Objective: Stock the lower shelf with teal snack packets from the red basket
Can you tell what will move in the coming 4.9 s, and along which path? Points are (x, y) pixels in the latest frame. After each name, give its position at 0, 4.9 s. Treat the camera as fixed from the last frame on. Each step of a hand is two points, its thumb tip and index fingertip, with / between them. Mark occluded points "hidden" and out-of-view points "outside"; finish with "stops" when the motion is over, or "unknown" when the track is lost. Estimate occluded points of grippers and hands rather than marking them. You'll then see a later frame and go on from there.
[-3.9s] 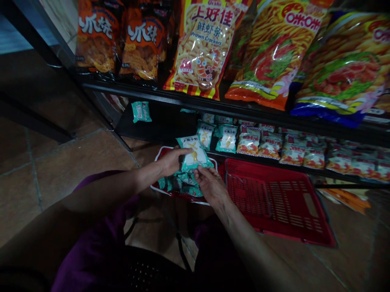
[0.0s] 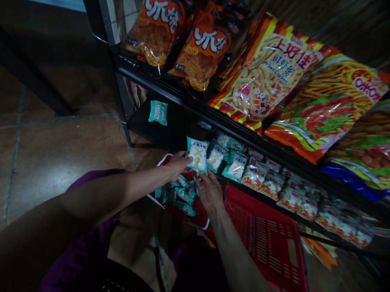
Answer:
teal and white snack packet: (197, 155) (210, 134)
left hand: (193, 158)/(191, 154) (192, 183)/(194, 184)

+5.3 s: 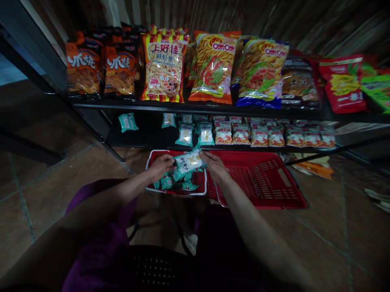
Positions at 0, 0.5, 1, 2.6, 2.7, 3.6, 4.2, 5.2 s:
teal and white snack packet: (190, 162) (187, 154) (187, 151) (192, 162) (193, 162) (189, 161) (183, 158) (187, 154)
left hand: (176, 161)/(172, 161) (175, 149)/(174, 151) (178, 151)/(177, 151) (186, 158)/(185, 152) unknown

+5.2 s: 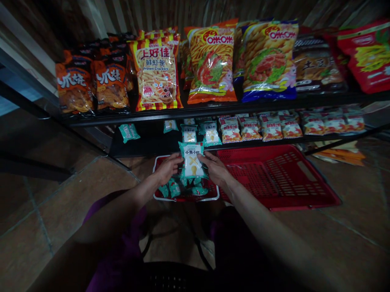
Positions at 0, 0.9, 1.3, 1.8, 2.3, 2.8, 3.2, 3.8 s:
teal and white snack packet: (193, 161) (180, 152) (181, 151) (182, 155) (181, 152) (182, 153) (182, 151) (180, 149)
left hand: (185, 159)/(184, 157) (180, 155)/(177, 154) (182, 156)/(177, 154) (181, 156)/(178, 155) (180, 157)/(177, 153) (179, 157)/(177, 152) (179, 156)/(177, 153) (175, 151)/(176, 150)
right hand: (197, 155)/(198, 153) (204, 156)/(201, 161) (191, 163)/(197, 164) (190, 165)/(194, 162) (192, 162)/(192, 161) (191, 165)/(192, 163) (191, 164)/(192, 162) (196, 166)/(189, 155)

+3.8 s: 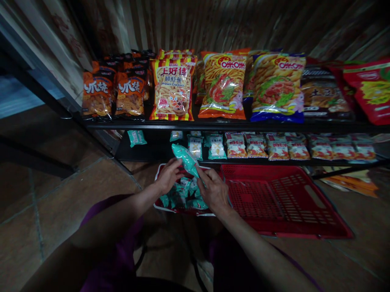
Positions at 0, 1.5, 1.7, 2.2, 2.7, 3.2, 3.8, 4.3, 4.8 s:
teal and white snack packet: (186, 160) (184, 166) (183, 168) (182, 172) (178, 172) (178, 172) (180, 172) (184, 172) (186, 172)
left hand: (182, 161)/(183, 160) (175, 152)/(180, 154) (173, 155)/(174, 156) (172, 156)/(170, 157) (169, 153)/(166, 157) (168, 154)/(167, 157) (171, 153)/(169, 159) (179, 162)/(181, 164) (189, 173)/(187, 169)
right hand: (201, 178)/(195, 166) (192, 180)/(200, 185) (190, 182)/(196, 184) (187, 186)/(190, 184) (184, 189)/(186, 187) (185, 188)/(187, 185) (189, 182)/(191, 181) (193, 177)/(193, 178) (193, 176)/(194, 177)

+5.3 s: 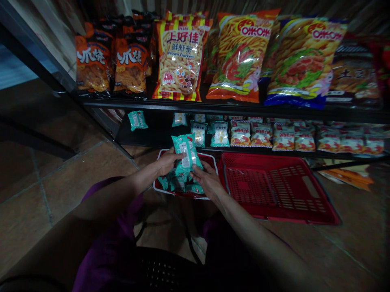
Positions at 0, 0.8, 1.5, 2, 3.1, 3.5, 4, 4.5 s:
left hand: (189, 154)/(185, 150) (191, 158)/(189, 151) (189, 158)/(188, 148) (190, 158)/(190, 149) (189, 150)/(188, 140) (187, 146)/(185, 142) (187, 146)/(186, 143) (189, 151)/(185, 147)
right hand: (193, 165)/(195, 162) (195, 164)/(198, 161) (195, 165)/(197, 162) (196, 162)/(197, 161) (203, 158)/(204, 163) (202, 158)/(204, 159) (203, 159)/(205, 158) (199, 164)/(196, 153)

